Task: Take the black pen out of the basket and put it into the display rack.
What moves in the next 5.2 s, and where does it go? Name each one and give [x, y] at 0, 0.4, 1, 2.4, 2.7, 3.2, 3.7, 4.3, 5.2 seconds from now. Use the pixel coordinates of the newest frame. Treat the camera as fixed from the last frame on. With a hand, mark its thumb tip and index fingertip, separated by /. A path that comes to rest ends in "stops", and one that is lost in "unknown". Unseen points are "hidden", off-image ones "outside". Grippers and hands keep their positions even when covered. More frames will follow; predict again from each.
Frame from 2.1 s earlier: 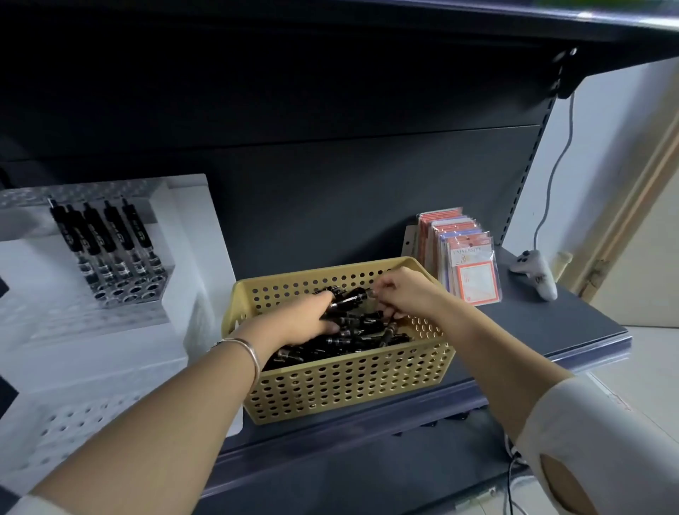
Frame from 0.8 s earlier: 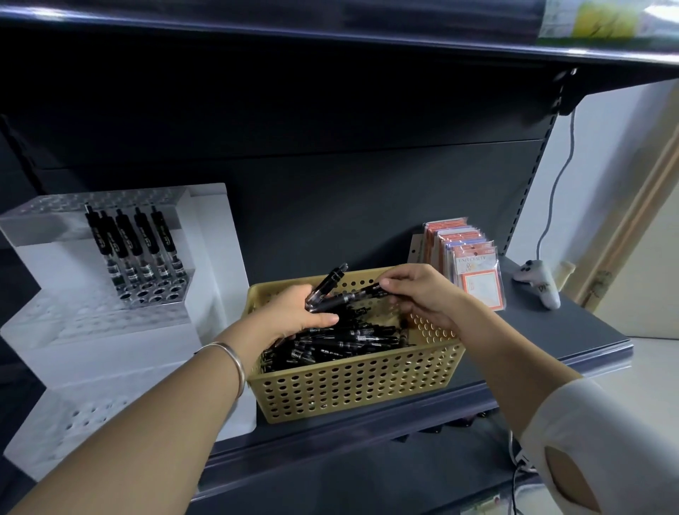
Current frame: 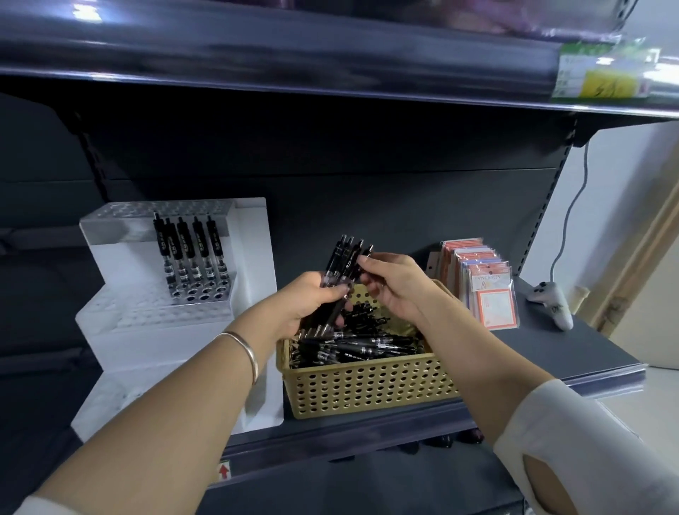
bunch of black pens: [334, 285] [281, 283] [164, 286] [98, 263] [101, 260] [69, 247] [80, 245] [98, 254] [90, 266]
black pen: hidden hidden hidden [120, 246] [127, 234] [134, 229] [131, 240] [143, 255] hidden
left hand: [350, 289]/[351, 293] [295, 287]/[294, 289] [175, 291]/[169, 296] [106, 271]/[111, 272] [114, 266]/[114, 265] [84, 256]/[89, 254] [94, 256]/[100, 253] [113, 257]/[114, 262] [108, 264]/[125, 266]
right hand: [354, 260]/[355, 260] [300, 245]/[302, 247] [201, 234]/[211, 235] [148, 217]/[164, 226] [141, 205]/[157, 210] [140, 187]/[146, 179] [119, 204]/[130, 193] [138, 219]/[147, 218] [101, 229]/[102, 229]

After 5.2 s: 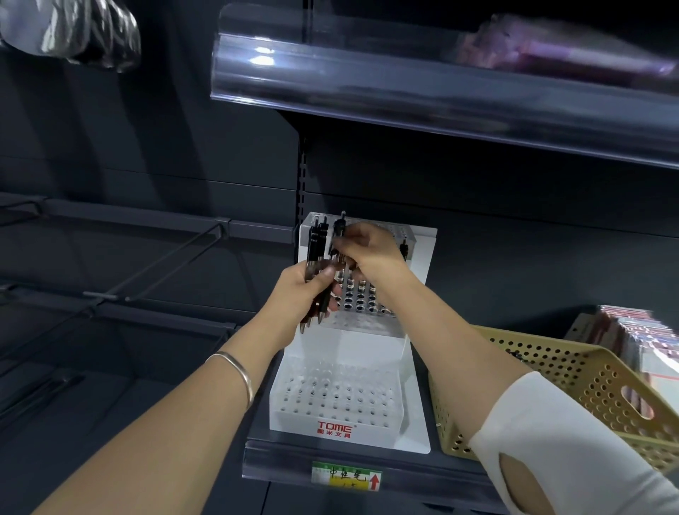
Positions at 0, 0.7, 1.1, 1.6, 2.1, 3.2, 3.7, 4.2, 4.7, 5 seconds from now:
bunch of black pens: [316, 265] [286, 244] [299, 248] [303, 253] [315, 257] [302, 279] [305, 287] [306, 283] [314, 294] [309, 296]
black pen: [335, 250] [335, 244] [337, 250] [333, 257] [333, 254] [334, 268] stops
left hand: [331, 267]/[338, 271] [299, 252]/[304, 256] [309, 257]/[314, 260] [313, 265]/[317, 265] [326, 271]/[331, 269] [312, 294]/[316, 299] [311, 304]/[316, 310] [312, 296]/[312, 309] [323, 314]/[325, 325] [319, 311]/[326, 322]
right hand: [334, 238]/[336, 238] [346, 224]/[345, 222] [342, 232]/[344, 230] [337, 238]/[343, 227] [337, 235]/[343, 229] [388, 296]/[409, 296] [394, 310]/[407, 307] [393, 305]/[405, 286] [319, 301]/[311, 298] [314, 292]/[310, 290]

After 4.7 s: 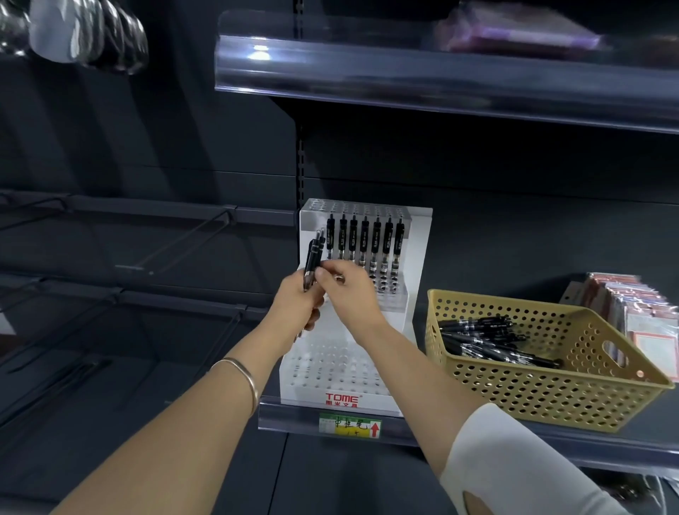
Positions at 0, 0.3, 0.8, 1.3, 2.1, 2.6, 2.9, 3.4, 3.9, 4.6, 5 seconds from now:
bunch of black pens: [313, 263] [309, 266] [294, 241] [287, 219] [298, 221] [316, 226] [333, 217] [365, 235] [344, 245] [325, 227] [294, 215]
black pen: hidden hidden [314, 248] [305, 222] [309, 223] [329, 218] [329, 212] [319, 237] stops
left hand: [322, 281]/[323, 289] [319, 278]/[325, 288] [312, 252]/[313, 258] [307, 230]/[304, 230] [313, 232]/[310, 234] [310, 239]/[313, 245] [315, 240]/[318, 242] [321, 248]/[315, 246] [318, 247]/[312, 253] [320, 252]/[316, 239] [301, 229]/[294, 225]
right hand: [318, 270]/[311, 268] [314, 262]/[310, 261] [318, 238]/[314, 233] [339, 231]/[329, 225] [328, 242]/[317, 242] [309, 232]/[308, 238] [326, 218]/[326, 220] [370, 225]/[367, 226] [346, 235]/[346, 241] [329, 229]/[322, 224] [343, 244]/[332, 250]

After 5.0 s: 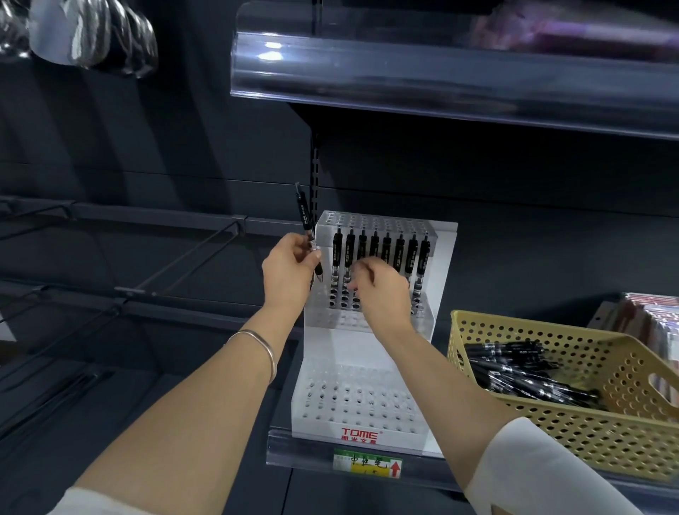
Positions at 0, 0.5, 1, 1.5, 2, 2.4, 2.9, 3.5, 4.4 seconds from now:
bunch of black pens: [309, 230] [321, 260] stops
bunch of black pens: hidden hidden hidden hidden hidden hidden hidden [537, 377] [563, 306]
left hand: [317, 246]/[309, 241] [324, 274]/[319, 273] [319, 262]/[317, 260] [316, 265]/[316, 260] [420, 300]/[419, 290] [528, 361]/[528, 351] [533, 395]/[536, 369] [551, 398]/[531, 387] [550, 321]/[535, 321]
right hand: [362, 263]/[349, 269] [361, 266]/[350, 273] [343, 268]/[340, 265] [334, 277]/[325, 262] [429, 303]/[411, 291] [540, 357]/[522, 352] [556, 380]/[538, 372] [561, 388]/[541, 379] [601, 341]/[597, 343]

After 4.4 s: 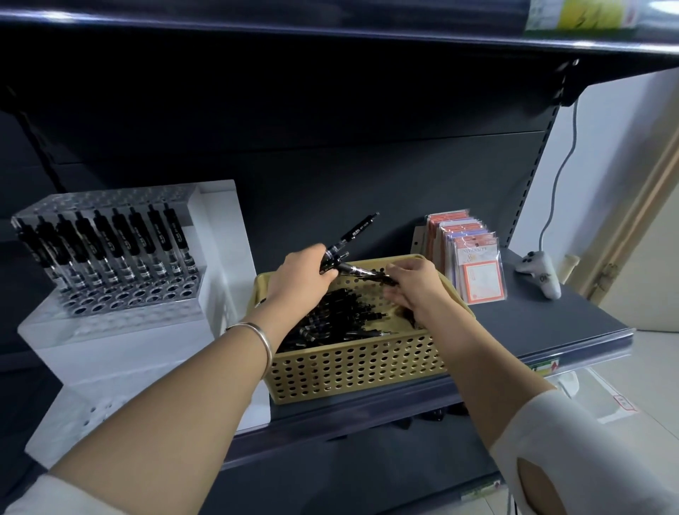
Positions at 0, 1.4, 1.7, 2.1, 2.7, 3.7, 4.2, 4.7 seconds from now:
bunch of black pens: [342, 244] [201, 266] [160, 316] [107, 300] [84, 261] [121, 270] [120, 273] [107, 277]
black pen: hidden hidden hidden [99, 299] [172, 248] [161, 238] [154, 241] [143, 237]
left hand: [333, 262]/[320, 265] [214, 288]/[209, 295] [182, 311]/[175, 317] [138, 300]/[128, 300] [110, 271]/[99, 273] [139, 278]/[135, 272] [142, 280]/[136, 274] [136, 283]/[124, 280]
right hand: [387, 267]/[388, 270] [242, 258]/[265, 227] [191, 269]/[223, 244] [152, 279]/[143, 288] [216, 234]/[208, 240] [189, 242]/[204, 249] [176, 248]/[201, 255] [173, 256]/[198, 248]

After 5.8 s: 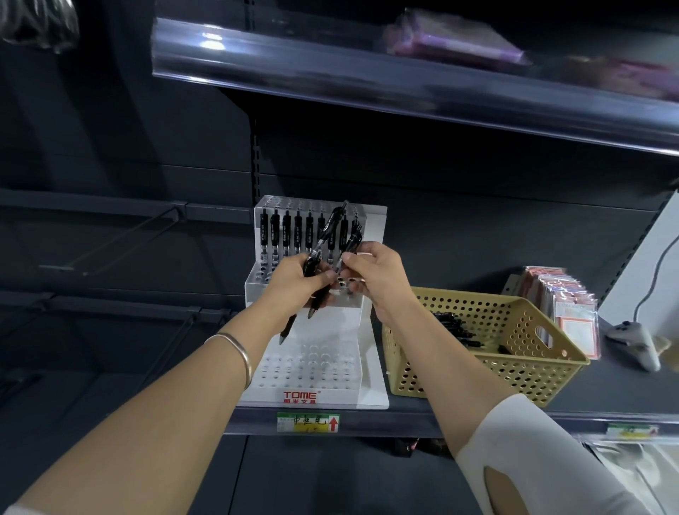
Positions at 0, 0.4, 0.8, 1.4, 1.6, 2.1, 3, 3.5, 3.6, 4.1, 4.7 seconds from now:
bunch of black pens: [312, 265] [298, 255] [291, 263] [287, 272] [292, 271] [298, 269] [296, 275] [297, 260] [292, 257] [302, 263] [305, 269]
black pen: [337, 269] [363, 234] [352, 236] [352, 239] [352, 244] [354, 240] hidden hidden hidden hidden hidden
black pen: hidden hidden hidden hidden hidden hidden [329, 239] [342, 229] [347, 225] [333, 238] [333, 241]
left hand: [334, 272]/[329, 269] [314, 255]/[304, 245] [307, 253]/[305, 261] [303, 254]/[299, 278] [308, 252]/[309, 272] [314, 251]/[314, 268] [318, 249]/[325, 260] [314, 249]/[323, 250] [306, 244]/[313, 242] [312, 257]/[321, 249] [322, 250]/[331, 247]
right hand: [343, 255]/[345, 252] [367, 224]/[371, 229] [350, 239]/[355, 244] [347, 246]/[356, 268] [338, 256]/[345, 278] [350, 224]/[351, 211] [335, 234]/[330, 233] [348, 217]/[347, 217] [356, 210]/[354, 210] [332, 226]/[343, 227] [329, 225]/[335, 220]

